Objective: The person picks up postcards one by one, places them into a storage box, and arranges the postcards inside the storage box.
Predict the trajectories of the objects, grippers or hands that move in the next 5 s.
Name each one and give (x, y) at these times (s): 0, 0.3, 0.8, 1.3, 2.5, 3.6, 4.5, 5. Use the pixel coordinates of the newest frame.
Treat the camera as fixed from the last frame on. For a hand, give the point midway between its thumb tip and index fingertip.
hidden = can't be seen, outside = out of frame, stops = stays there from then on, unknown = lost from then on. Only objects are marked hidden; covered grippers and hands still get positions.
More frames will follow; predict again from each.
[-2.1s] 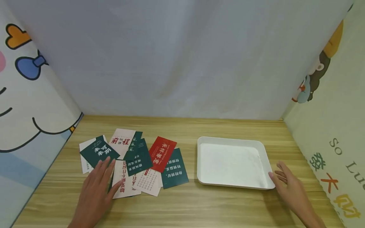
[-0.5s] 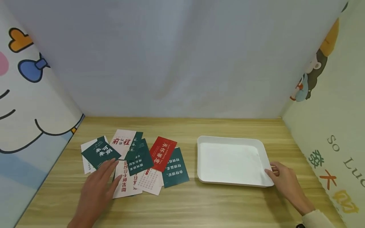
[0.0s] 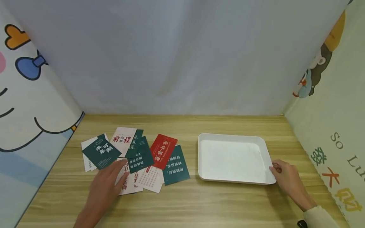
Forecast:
dark green postcard with small white text: (139, 155) (139, 155) (139, 155) (140, 153) (140, 151) (138, 150) (138, 148) (142, 144)
left hand: (130, 164) (133, 163) (139, 163) (147, 161) (149, 160) (145, 160) (144, 155) (146, 151)

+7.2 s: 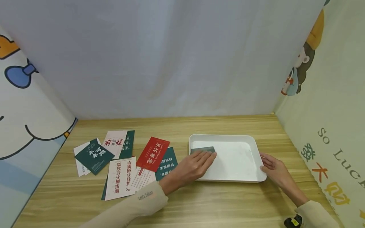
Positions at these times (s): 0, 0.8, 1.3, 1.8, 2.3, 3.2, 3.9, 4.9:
left hand: (208, 155) (209, 163) (210, 166) (211, 167) (212, 165) (209, 161) (183, 143) (145, 142)

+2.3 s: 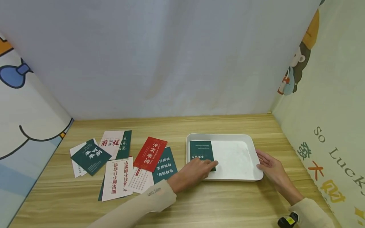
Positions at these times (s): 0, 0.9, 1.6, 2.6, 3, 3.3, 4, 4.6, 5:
left hand: (210, 164) (207, 161) (180, 142) (142, 142) (144, 145) (147, 151) (147, 149) (148, 141) (147, 138)

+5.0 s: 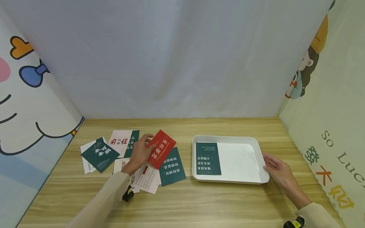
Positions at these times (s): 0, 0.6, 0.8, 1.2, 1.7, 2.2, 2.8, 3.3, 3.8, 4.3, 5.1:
red postcard: (160, 149) (160, 147) (162, 145) (166, 143) (175, 140) (185, 140) (196, 146) (199, 148) (203, 151) (206, 153) (207, 156)
left hand: (154, 138) (153, 136) (153, 135) (157, 133) (165, 130) (174, 130) (185, 135) (188, 138) (194, 140) (198, 141) (197, 145)

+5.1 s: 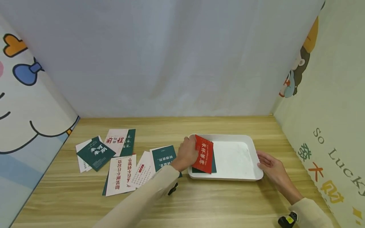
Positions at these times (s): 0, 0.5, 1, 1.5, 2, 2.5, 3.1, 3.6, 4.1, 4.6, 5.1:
left hand: (193, 143) (195, 147) (197, 150) (174, 129) (163, 145) (164, 160) (160, 154) (159, 153) (159, 148) (158, 143) (155, 141)

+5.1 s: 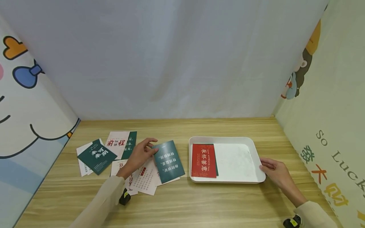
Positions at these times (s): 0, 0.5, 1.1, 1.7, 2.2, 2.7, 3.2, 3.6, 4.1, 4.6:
teal postcard with three lines of large white text: (169, 161) (169, 158) (169, 152) (168, 145) (178, 143) (189, 144) (199, 146) (203, 149) (204, 155) (204, 158)
left hand: (157, 143) (157, 144) (154, 138) (153, 131) (163, 128) (174, 127) (185, 128) (192, 131) (195, 136) (194, 139)

